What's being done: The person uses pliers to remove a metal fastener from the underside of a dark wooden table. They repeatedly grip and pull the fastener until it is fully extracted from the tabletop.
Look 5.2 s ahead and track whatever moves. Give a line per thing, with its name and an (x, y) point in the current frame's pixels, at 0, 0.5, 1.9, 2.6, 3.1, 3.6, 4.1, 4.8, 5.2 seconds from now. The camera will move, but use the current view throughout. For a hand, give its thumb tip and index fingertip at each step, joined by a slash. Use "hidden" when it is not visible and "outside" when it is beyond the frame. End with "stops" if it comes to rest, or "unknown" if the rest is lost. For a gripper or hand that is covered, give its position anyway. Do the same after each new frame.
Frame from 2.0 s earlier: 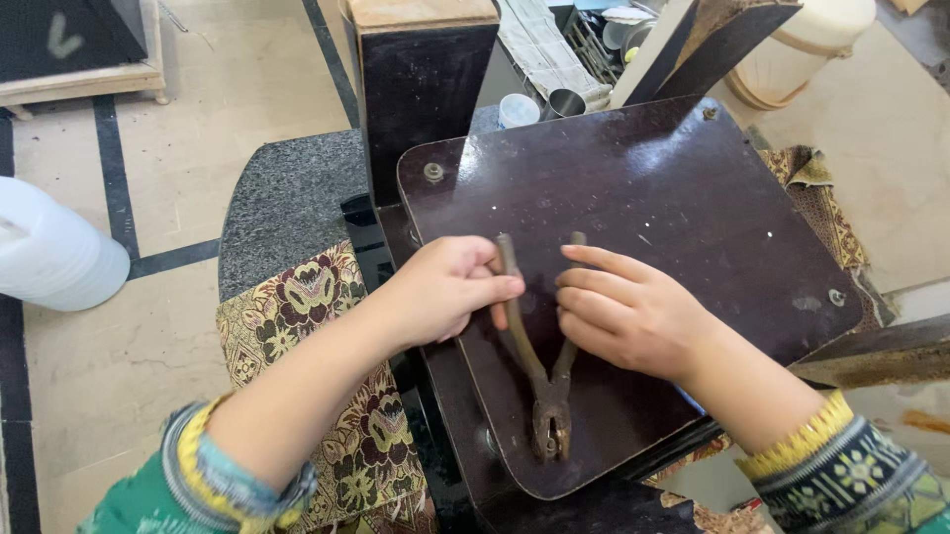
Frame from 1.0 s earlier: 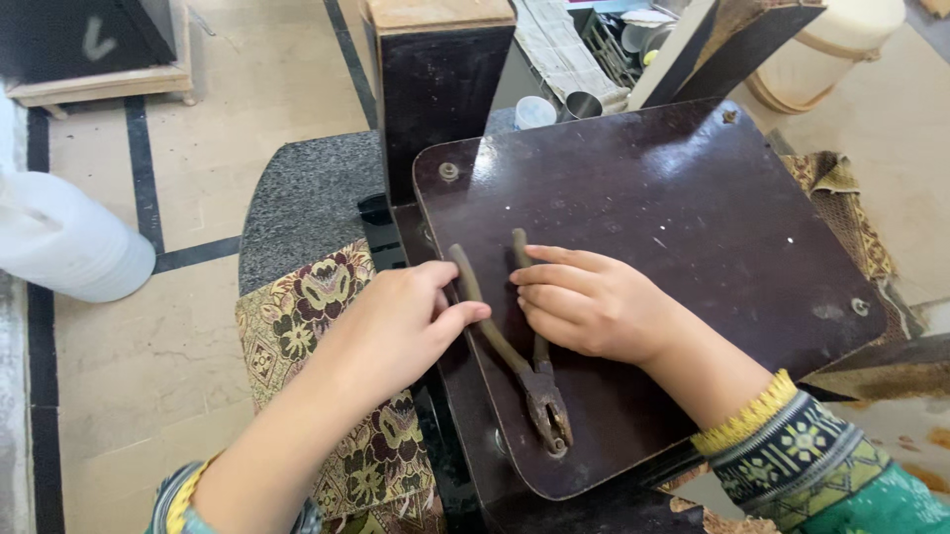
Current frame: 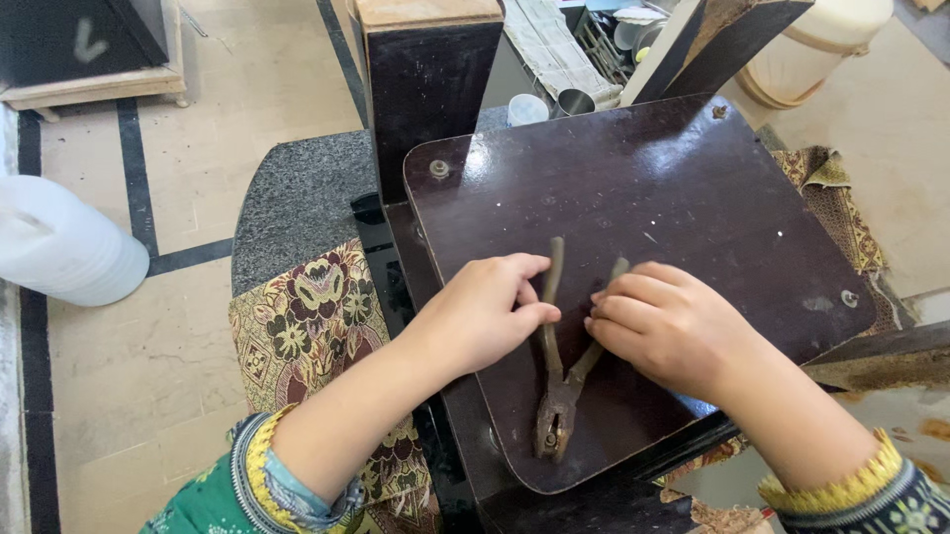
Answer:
rusty metal pliers: (563, 375) (578, 380) (514, 444) (517, 394) (566, 372) (612, 397) (617, 411) (623, 416) (626, 421)
left hand: (556, 314)/(547, 272) (548, 332)/(556, 274) (349, 355)/(360, 323) (430, 404)/(456, 348) (525, 325)/(533, 268) (546, 361)/(548, 325) (544, 364)/(542, 336) (520, 379)/(523, 330) (512, 378)/(515, 327)
right hand: (613, 342)/(595, 325) (636, 340)/(560, 293) (397, 447)/(408, 524) (453, 390)/(433, 397) (584, 312)/(550, 278) (684, 400)/(644, 324) (692, 426)/(658, 348) (727, 437)/(668, 386) (722, 441)/(687, 425)

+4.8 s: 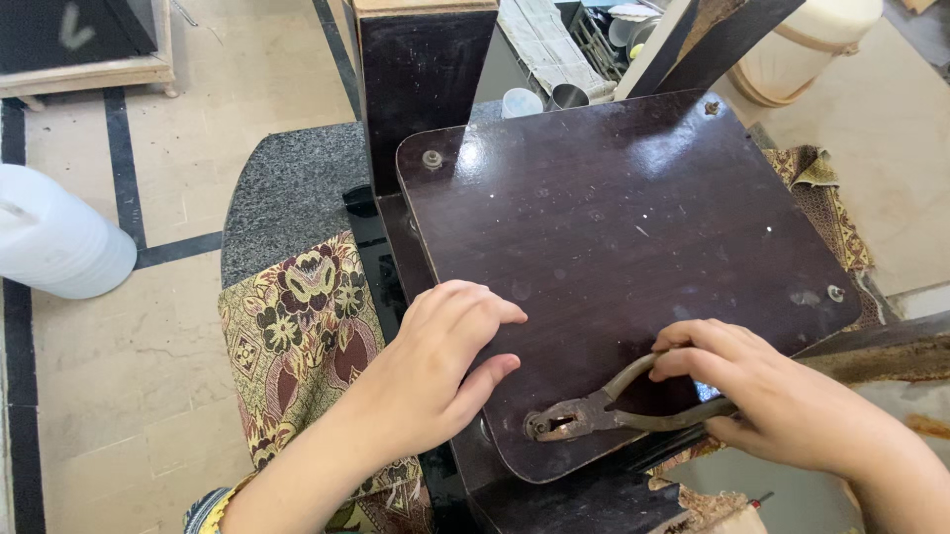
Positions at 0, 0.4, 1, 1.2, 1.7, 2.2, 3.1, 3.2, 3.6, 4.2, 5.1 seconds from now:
rusty metal pliers: (615, 406) (617, 411) (618, 415) (619, 416) (615, 417) (618, 417) (610, 416) (611, 413) (603, 398) (500, 375) (481, 386)
left hand: (513, 367)/(517, 318) (506, 366)/(509, 315) (527, 435)/(520, 421) (527, 437)/(521, 423) (514, 431)/(515, 429) (520, 438)/(517, 430) (513, 433)/(513, 427) (511, 431)/(511, 426) (496, 424)/(496, 410) (375, 370)/(396, 357) (395, 342)/(379, 316)
right hand: (716, 426)/(659, 376) (712, 430)/(677, 414) (693, 444)/(673, 417) (697, 444)/(653, 391) (719, 430)/(649, 389) (684, 422)/(657, 397) (684, 454)/(659, 386) (693, 443)/(661, 376) (701, 406)/(632, 328) (462, 331)/(432, 348) (441, 342)/(452, 360)

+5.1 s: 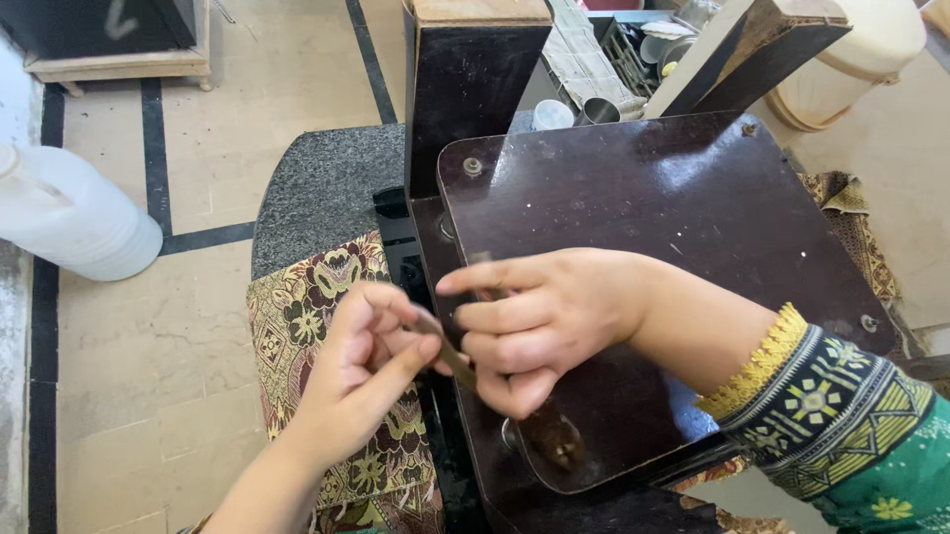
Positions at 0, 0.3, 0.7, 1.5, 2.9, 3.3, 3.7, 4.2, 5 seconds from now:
rusty metal pliers: (512, 395) (538, 361) (656, 382) (627, 399) (614, 399) (559, 364) (524, 384) (594, 364) (641, 409)
left hand: (428, 345)/(414, 319) (491, 309)/(477, 247) (540, 483)/(568, 360) (552, 446)/(586, 382) (526, 426)/(551, 365) (456, 364)/(463, 312) (367, 326)/(325, 298) (521, 447)/(502, 348) (554, 481)/(557, 382)
right hand: (476, 349)/(487, 367) (560, 299)/(557, 307) (728, 340)/(715, 335) (692, 396)/(671, 350) (716, 398)/(635, 326) (575, 299)/(515, 295) (482, 352)/(446, 356) (613, 296)/(576, 255) (702, 383)/(653, 323)

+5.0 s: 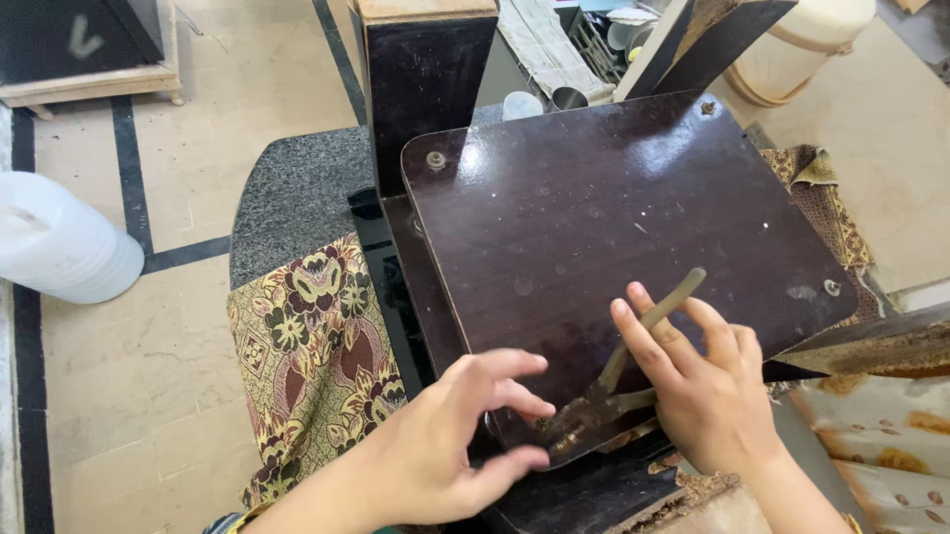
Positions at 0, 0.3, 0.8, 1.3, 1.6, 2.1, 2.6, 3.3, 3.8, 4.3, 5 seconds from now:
rusty metal pliers: (616, 389) (616, 393) (595, 384) (601, 393) (601, 392) (558, 354) (500, 371) (542, 359) (602, 373) (636, 377) (624, 404)
left hand: (529, 464)/(525, 367) (522, 425)/(530, 360) (499, 407)/(501, 349) (488, 399)/(487, 343) (486, 399)/(484, 342) (471, 401)/(465, 348) (384, 375)/(328, 335) (465, 405)/(448, 358) (545, 431)/(541, 364) (551, 420)/(563, 392) (557, 432)/(539, 399)
right hand: (674, 359)/(621, 304) (683, 376)/(621, 305) (660, 373)/(600, 289) (672, 391)/(617, 324) (669, 387)/(618, 326) (571, 298)/(535, 295) (452, 328)/(441, 343) (544, 298)/(517, 286) (641, 326)/(619, 295) (683, 374)/(653, 336) (715, 403)/(643, 330)

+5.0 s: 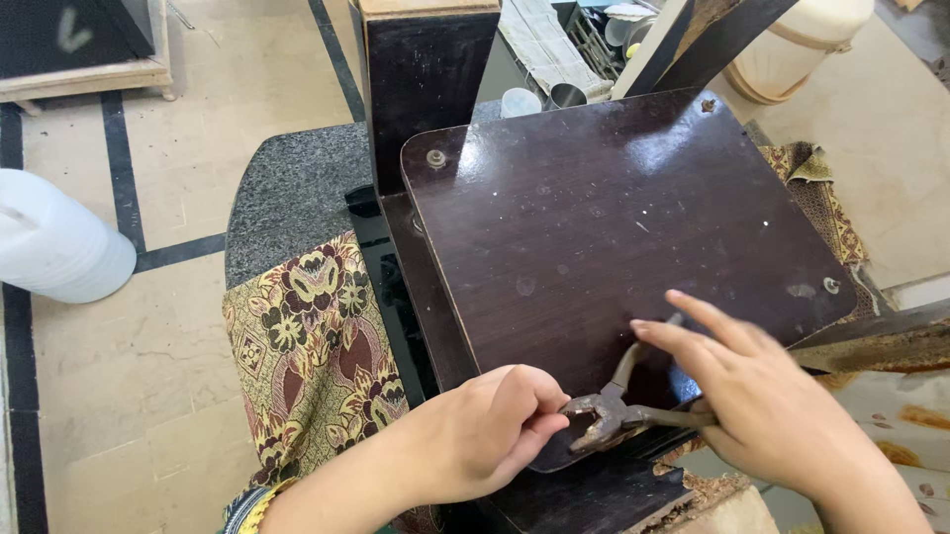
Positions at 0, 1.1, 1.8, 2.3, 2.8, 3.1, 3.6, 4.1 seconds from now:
rusty metal pliers: (626, 402) (605, 393) (547, 351) (506, 371) (580, 366) (605, 375) (627, 388) (630, 388)
left hand: (560, 432)/(542, 400) (450, 372)/(410, 306) (435, 381)/(397, 313) (396, 372)/(338, 320) (523, 464)/(503, 368) (546, 436)/(551, 353) (542, 443)/(563, 363) (525, 443)/(536, 354)
right hand: (718, 402)/(646, 328) (677, 399)/(634, 347) (552, 295)/(514, 304) (446, 330)/(438, 355) (599, 284)/(565, 264) (677, 324)/(641, 314) (681, 355)/(648, 311) (699, 373)/(657, 317)

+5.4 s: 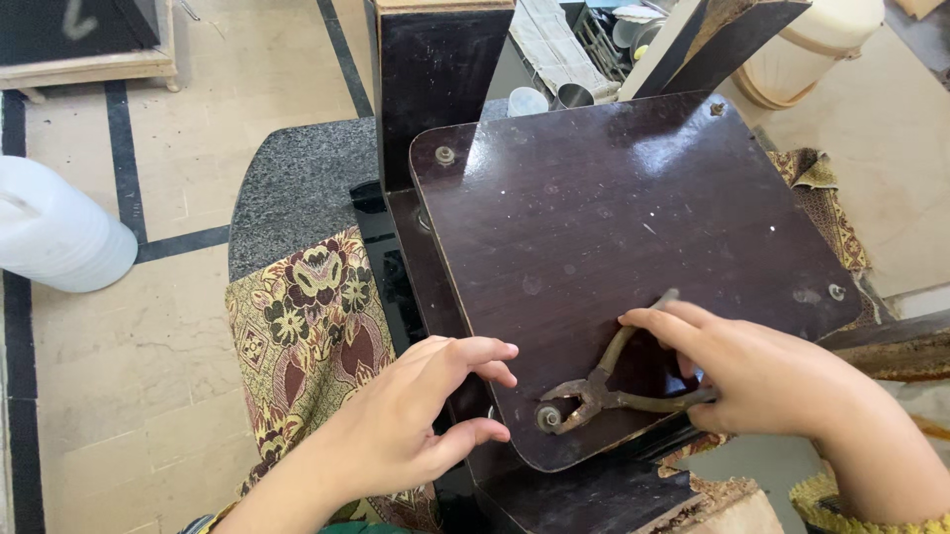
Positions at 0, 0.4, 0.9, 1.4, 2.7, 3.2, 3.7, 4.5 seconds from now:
rusty metal pliers: (612, 386) (612, 386) (608, 383) (538, 352) (628, 393) (638, 418) stops
left hand: (503, 437)/(507, 347) (501, 437)/(506, 353) (499, 437)/(506, 354) (455, 414)/(450, 336) (511, 430)/(511, 367) (548, 443)/(564, 378) (554, 436)/(571, 383) (549, 437)/(563, 383)
right hand: (699, 418)/(623, 316) (694, 402)/(635, 311) (690, 392)/(630, 312) (548, 289)/(486, 293) (699, 413)/(686, 339) (687, 426)/(700, 367) (713, 423)/(680, 393) (659, 450)/(662, 435)

